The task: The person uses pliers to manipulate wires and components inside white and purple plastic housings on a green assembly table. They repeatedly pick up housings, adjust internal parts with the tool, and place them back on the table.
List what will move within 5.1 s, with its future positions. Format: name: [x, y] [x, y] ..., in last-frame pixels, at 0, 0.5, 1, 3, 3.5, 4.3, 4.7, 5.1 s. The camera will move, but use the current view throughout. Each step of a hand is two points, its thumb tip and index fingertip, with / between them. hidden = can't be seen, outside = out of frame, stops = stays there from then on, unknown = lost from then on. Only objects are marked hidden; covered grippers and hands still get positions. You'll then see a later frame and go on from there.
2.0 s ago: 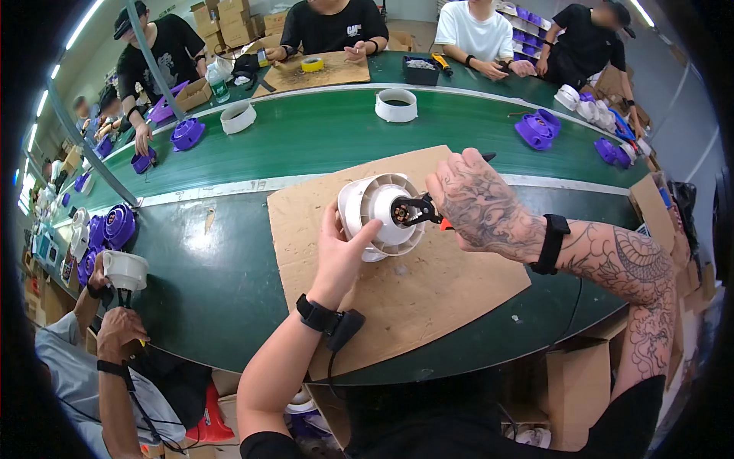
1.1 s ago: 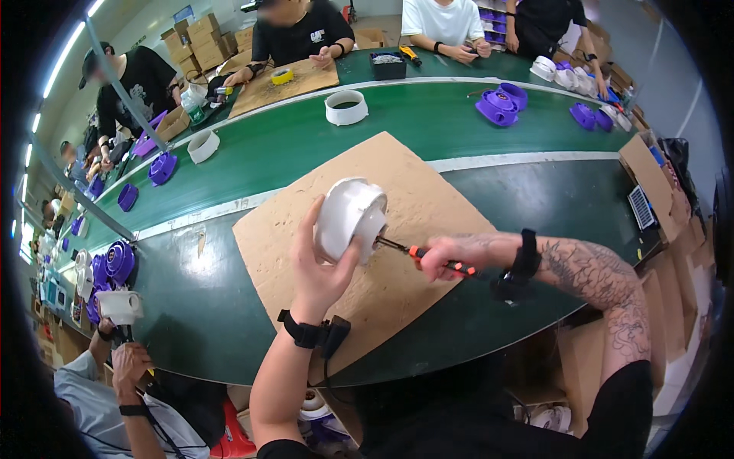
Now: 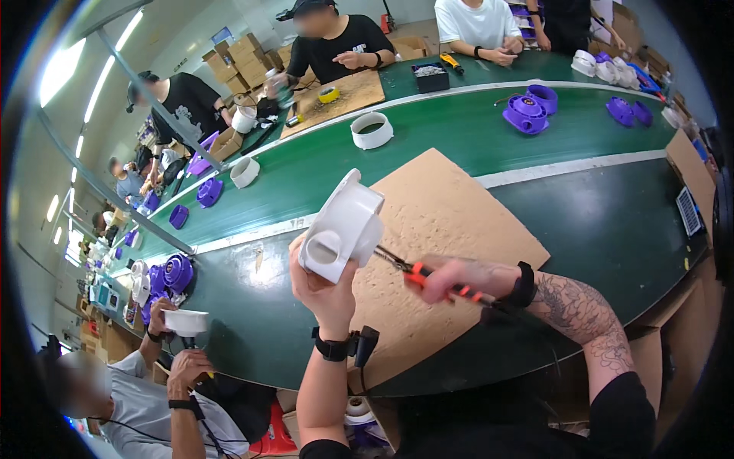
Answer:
orange-handled pliers: [415, 272] [432, 260] [437, 261] [452, 282] [457, 252] [462, 231] [479, 222] [484, 207]
white plastic housing: [342, 227] [370, 229] [382, 227] [399, 236] [435, 183] [452, 169] stops
left hand: [356, 259]/[316, 238] [383, 256]/[340, 232] [389, 258]/[341, 227] [402, 250]/[360, 242] [438, 201]/[400, 181] [466, 176]/[431, 152] [456, 163]/[418, 144] [462, 153]/[427, 135]
right hand: [425, 298]/[421, 294] [445, 282]/[454, 261] [444, 286]/[453, 270] [456, 298]/[458, 302] [458, 274]/[463, 265] [464, 255]/[473, 254] [478, 229]/[477, 245] [484, 210]/[488, 226]

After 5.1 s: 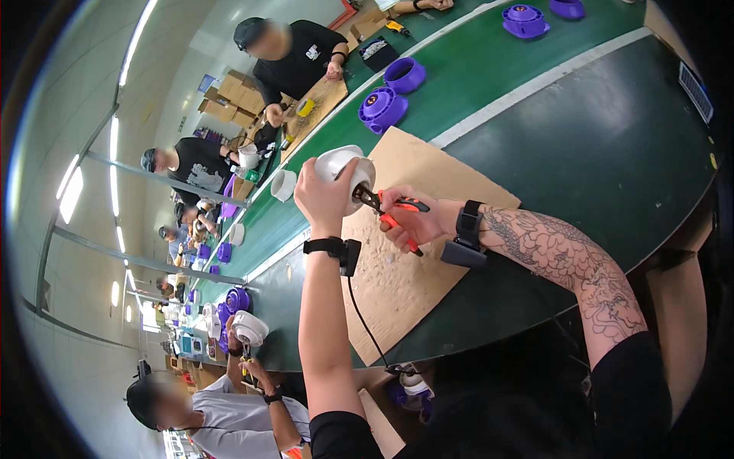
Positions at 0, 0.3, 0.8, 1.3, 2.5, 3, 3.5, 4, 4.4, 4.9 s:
orange-handled pliers: [383, 207] [391, 204] [398, 220] [399, 221] [393, 223] [410, 170] [410, 160] [407, 173] [420, 178] [422, 177]
white plastic housing: [345, 178] [355, 179] [321, 240] [333, 211] [316, 157] [283, 183] stops
purple plastic housing: [524, 21] [524, 21] [524, 21] [524, 21] [524, 21] [524, 21] [468, 48] [373, 142] [351, 232] [320, 215]
small motor stator with wires: [359, 192] [369, 190] [359, 209] [362, 213] hidden hidden hidden hidden hidden hidden
small motor stator with wires: hidden hidden hidden hidden [472, 28] [472, 28] [450, 47] [407, 127] [354, 230] [336, 215]
left hand: [355, 161]/[320, 161] [354, 162]/[319, 162] [290, 218]/[309, 217] [350, 217]/[351, 206] [340, 168]/[321, 162] [437, 91]/[432, 71] [445, 81]/[435, 70] [330, 164]/[329, 158] [338, 224]/[333, 210] [331, 207]/[315, 192]
right hand: [382, 210]/[395, 222] [387, 225]/[407, 226] [405, 220]/[403, 240] [421, 221]/[412, 240] [402, 225]/[407, 243] [399, 163]/[402, 173] [401, 162]/[408, 181] [395, 165]/[398, 174] [408, 187]/[410, 187] [413, 190]/[418, 193]

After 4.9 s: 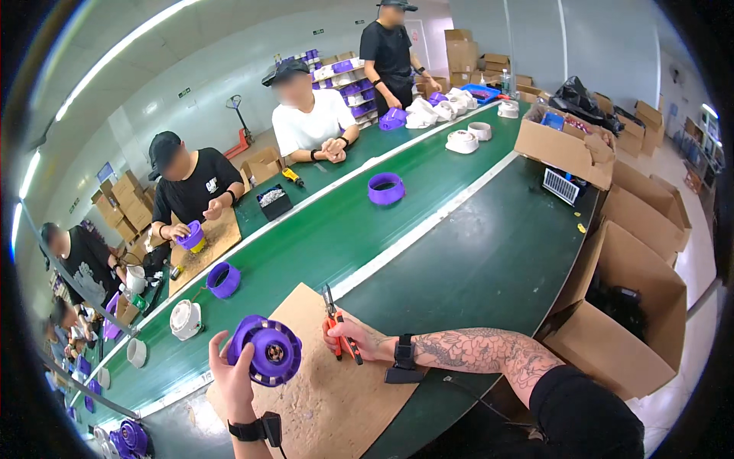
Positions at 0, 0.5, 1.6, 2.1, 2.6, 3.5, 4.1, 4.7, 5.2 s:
orange-handled pliers: [335, 319] [320, 344] [322, 351] [320, 345] [328, 332] stops
purple plastic housing: [266, 351] [267, 331] [297, 326] [273, 312] [271, 336] [258, 277] stops
purple plastic housing: [190, 234] [190, 234] [190, 234] [190, 234] [190, 234] [190, 234] [190, 234] [215, 323] [246, 317]
small motor stator with wires: [274, 352] [276, 335] [319, 315] [302, 322] [297, 311] [296, 329] [269, 272] [254, 294] [254, 294]
small motor stator with wires: hidden hidden hidden hidden [229, 291] [229, 291] [229, 291] [209, 309] [266, 290]
left hand: [252, 347]/[232, 331] [271, 329]/[253, 318] [273, 335]/[254, 325] [250, 328]/[223, 317] [246, 336]/[248, 337] [300, 350]/[294, 347] [262, 289]/[241, 282] [212, 328]/[200, 329] [238, 325]/[207, 308]
right hand: [329, 330]/[332, 333] [338, 360]/[331, 332] [343, 354]/[334, 333] [337, 363]/[348, 351] [343, 334]/[338, 352] stops

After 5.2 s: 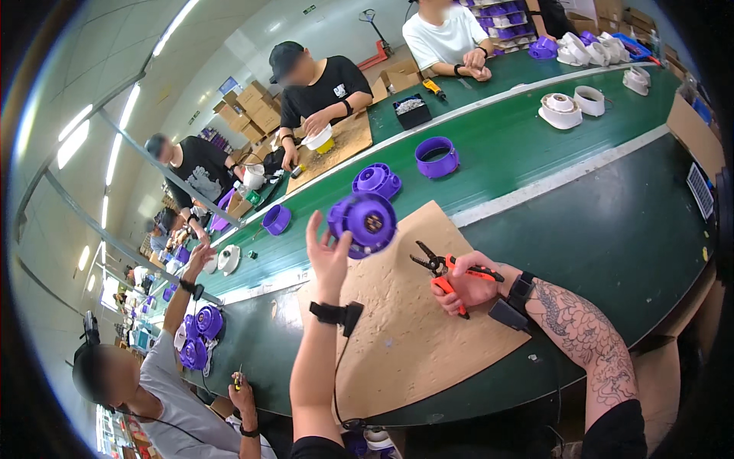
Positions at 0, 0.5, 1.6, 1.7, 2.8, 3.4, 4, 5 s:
orange-handled pliers: [443, 269] [430, 276] [429, 285] [429, 285] [435, 288] [441, 283] [441, 281] [458, 239]
purple plastic housing: [362, 224] [387, 246] [404, 240] [403, 240] [326, 237] [382, 190] stops
small motor stator with wires: [374, 221] [408, 263] [458, 247] [458, 247] [444, 255] [397, 263] [429, 249] [421, 171]
left hand: [349, 233]/[319, 211] [371, 242]/[365, 237] [379, 261]/[361, 250] [380, 261]/[361, 250] [308, 236]/[307, 237] [399, 273]/[409, 256] [403, 263]/[400, 253] [454, 185]/[449, 167]
right hand: [457, 274]/[444, 294] [437, 291]/[438, 296] [427, 297]/[442, 301] [427, 296]/[443, 301] [451, 300]/[447, 313] [457, 290]/[443, 307] [450, 289]/[443, 308] [453, 246]/[451, 256]

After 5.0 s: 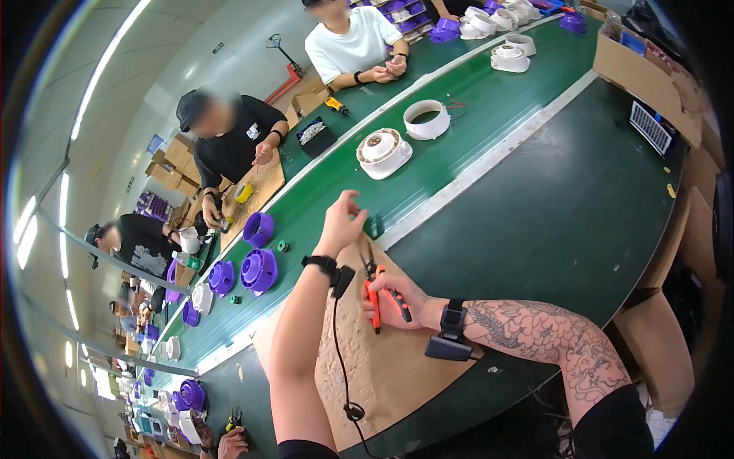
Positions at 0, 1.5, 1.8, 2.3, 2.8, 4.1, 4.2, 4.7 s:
orange-handled pliers: [374, 275] [373, 273] [373, 274] [368, 279] [361, 320] [357, 331] [356, 331] [358, 355]
white plastic housing: [383, 153] [386, 175] [395, 181] [317, 216] [296, 306] [299, 305] [298, 307] [253, 300]
small motor stator with wires: [374, 140] [378, 163] [392, 173] [319, 219] [305, 323] [320, 322] [318, 322] [317, 350]
left hand: [365, 211]/[356, 193] [361, 186]/[359, 183] [367, 191]/[368, 169] [306, 241]/[297, 215] [311, 323]/[283, 299] [297, 317]/[269, 306] [297, 317]/[269, 306] [239, 305]/[238, 303]
right hand: [369, 285]/[371, 295] [372, 285]/[370, 295] [372, 285]/[369, 296] [368, 289]/[369, 299] [367, 330]/[370, 335] [358, 351]/[378, 347] [357, 350]/[377, 347] [368, 366]/[375, 371]

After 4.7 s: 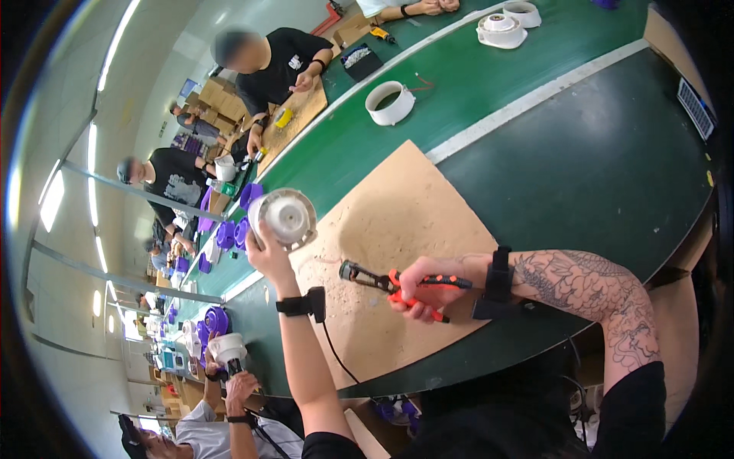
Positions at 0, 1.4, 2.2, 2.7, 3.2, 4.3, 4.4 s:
orange-handled pliers: [390, 283] [405, 266] [397, 266] [427, 205] [432, 210] [422, 213] [419, 210]
white plastic housing: [282, 219] [266, 108] stops
white plastic housing: [501, 31] [501, 31] [501, 31] [501, 31] [433, 45] [408, 98] [410, 98]
small motor stator with wires: [347, 271] [315, 189] [280, 208] [240, 232] stops
left hand: [267, 226]/[266, 226] [325, 193]/[309, 189] [317, 172]/[301, 165] [440, 101]/[429, 79] [452, 94]/[440, 65] [395, 119]/[397, 116] [398, 120]/[402, 111]
right hand: [400, 297]/[407, 305] [415, 276]/[410, 297] [408, 269]/[405, 282] [416, 216]/[415, 223] [421, 220]/[417, 231] [412, 223]/[410, 231] [412, 224]/[408, 230]

